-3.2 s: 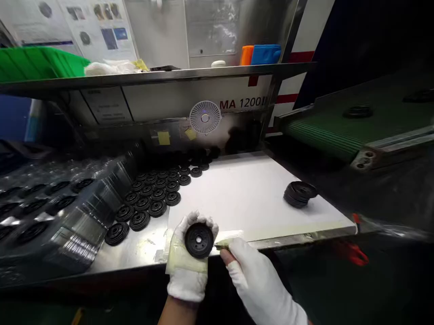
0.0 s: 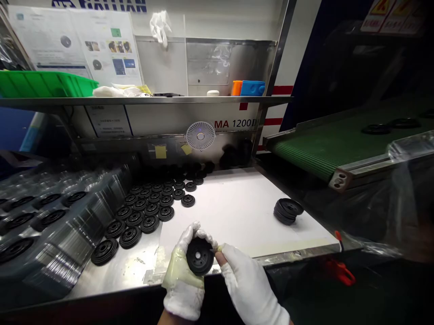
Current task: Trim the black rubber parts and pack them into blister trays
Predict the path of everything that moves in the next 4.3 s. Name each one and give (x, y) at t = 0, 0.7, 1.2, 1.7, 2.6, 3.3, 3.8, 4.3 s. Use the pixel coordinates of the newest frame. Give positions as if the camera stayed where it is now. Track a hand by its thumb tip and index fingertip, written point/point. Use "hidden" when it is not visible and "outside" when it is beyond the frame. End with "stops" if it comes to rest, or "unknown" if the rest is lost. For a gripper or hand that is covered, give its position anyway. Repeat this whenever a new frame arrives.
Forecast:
utility knife: (216, 250) (209, 253) (201, 259) (206, 258) (199, 263) (208, 259) (208, 259) (213, 260)
black rubber disc: (199, 255) (195, 248) (194, 245) (195, 249) (193, 248) (192, 253) (192, 253) (198, 253)
left hand: (196, 228)/(197, 226) (190, 228)/(193, 219) (186, 227)/(184, 223) (189, 227)/(190, 226) (183, 229)/(182, 223) (189, 234)/(191, 224) (191, 234)/(193, 225) (193, 234)/(195, 224)
right hand: (219, 254)/(219, 266) (213, 255)/(210, 263) (205, 262)/(206, 273) (212, 261)/(211, 272) (204, 266)/(204, 277) (212, 265)/(211, 277) (213, 265)/(213, 277) (216, 267)/(215, 277)

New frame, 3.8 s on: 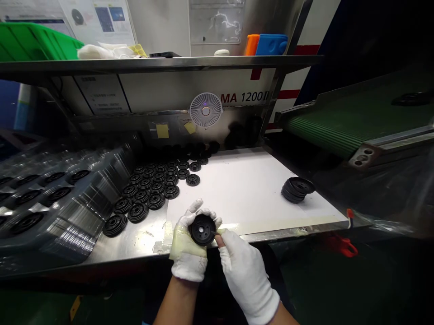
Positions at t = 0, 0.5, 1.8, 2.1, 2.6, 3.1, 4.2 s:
utility knife: (216, 233) (220, 234) (215, 241) (216, 238) (218, 238) (216, 248) (320, 256)
black rubber disc: (202, 229) (206, 229) (203, 234) (203, 231) (204, 233) (197, 233) (215, 238)
left hand: (198, 211)/(200, 202) (200, 211)/(202, 201) (195, 213)/(198, 209) (194, 211)/(198, 209) (199, 215)/(202, 206) (192, 214)/(191, 211) (205, 229)/(217, 219)
right hand: (221, 238)/(220, 249) (223, 240)/(222, 249) (221, 246)/(221, 258) (221, 241)/(220, 253) (223, 242)/(222, 252) (220, 252)/(227, 262) (272, 237)/(266, 246)

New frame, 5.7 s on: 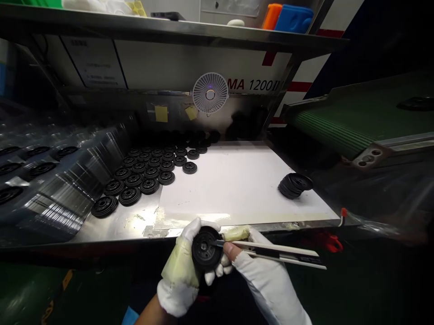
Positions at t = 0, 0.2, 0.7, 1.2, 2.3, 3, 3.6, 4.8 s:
utility knife: (271, 253) (271, 250) (271, 253) (269, 251) (270, 252) (269, 248) (274, 256) (282, 258)
black rubber disc: (206, 247) (207, 251) (206, 255) (207, 258) (207, 253) (214, 251) (211, 251) (201, 230)
left hand: (197, 219)/(219, 231) (200, 222)/(221, 237) (201, 224)/(221, 242) (204, 225)/(223, 243) (202, 223)/(223, 241) (224, 247)/(227, 239) (221, 250)/(225, 240) (208, 232)/(213, 216)
right hand: (227, 241)/(227, 246) (226, 245)/(223, 243) (225, 250)/(222, 254) (225, 249)/(225, 256) (225, 246)/(225, 257) (236, 241)/(239, 248) (235, 248)/(240, 257) (260, 266)/(256, 264)

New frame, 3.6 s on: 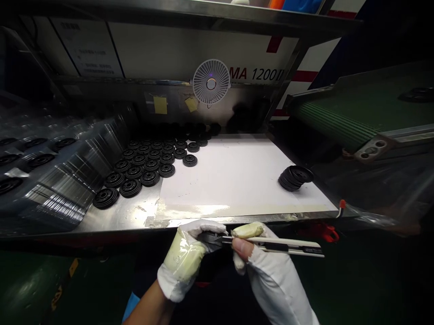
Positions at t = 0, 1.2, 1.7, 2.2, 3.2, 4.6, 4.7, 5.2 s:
utility knife: (273, 245) (281, 247) (383, 192) (322, 162) (234, 194) (206, 218) (205, 218) (206, 225)
black rubber disc: (211, 240) (201, 221) (198, 190) (196, 151) (207, 151) stops
black rubber disc: (299, 173) (299, 173) (299, 173) (302, 173) (191, 201) (193, 213) (192, 213) (190, 219)
left hand: (221, 239)/(225, 230) (208, 223)/(213, 208) (206, 197)/(211, 188) (211, 167)/(221, 163) (190, 182)/(191, 180) (190, 190)/(191, 190) (189, 188)/(190, 189) (186, 201)/(191, 187)
right hand: (235, 237)/(239, 246) (259, 254)/(255, 252) (404, 168)/(391, 149) (309, 168)/(313, 172) (231, 196)/(228, 209) (212, 220)/(211, 229) (211, 221)/(209, 229) (212, 230)/(208, 235)

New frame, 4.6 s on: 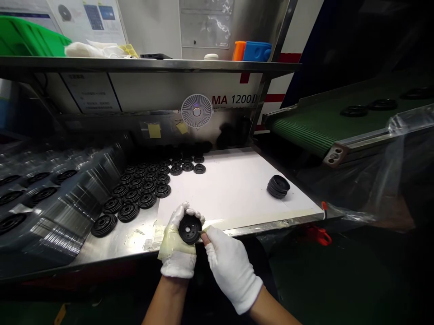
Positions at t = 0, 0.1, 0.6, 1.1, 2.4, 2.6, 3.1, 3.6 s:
utility knife: (202, 233) (201, 233) (201, 240) (208, 318) (196, 223) (204, 219) (205, 220) (201, 227)
black rubber disc: (189, 229) (188, 229) (186, 239) outside (190, 210) stops
left hand: (185, 208)/(186, 207) (184, 206)/(185, 206) (181, 218)/(185, 204) (175, 293)/(176, 252) (185, 196)/(183, 192) (188, 199)/(191, 190) (191, 201)/(194, 192) (188, 196)/(187, 194)
right hand: (207, 235)/(208, 244) (206, 236)/(205, 244) (207, 244)/(205, 250) outside (203, 226)/(201, 234) (210, 224)/(206, 228) (212, 226)/(206, 229) (207, 229)/(205, 240)

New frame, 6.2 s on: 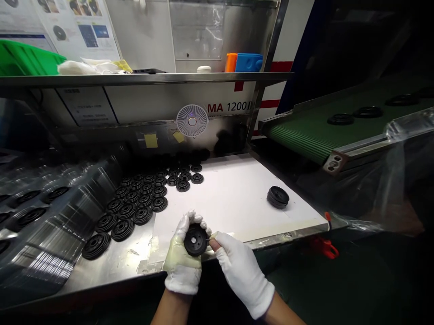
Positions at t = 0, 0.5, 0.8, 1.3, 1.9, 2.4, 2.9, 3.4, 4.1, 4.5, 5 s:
utility knife: (210, 238) (204, 244) (210, 239) (204, 244) (200, 248) (200, 249) (201, 250) (200, 250) (209, 244) (208, 247) (209, 268)
left hand: (191, 217)/(194, 214) (186, 217)/(188, 210) (191, 222)/(194, 211) (187, 217)/(187, 215) (186, 219)/(183, 211) (188, 216)/(187, 212) (189, 217)/(187, 214) (187, 219)/(185, 215) (191, 224)/(193, 216) stops
right hand: (214, 241)/(214, 253) (208, 245)/(208, 257) (213, 241)/(212, 250) (208, 249)/(207, 257) (206, 252)/(206, 261) (206, 251)/(206, 260) (207, 253)/(207, 263) (206, 253)/(205, 262) (213, 251)/(212, 259) (212, 251)/(210, 260) (213, 265)/(222, 279)

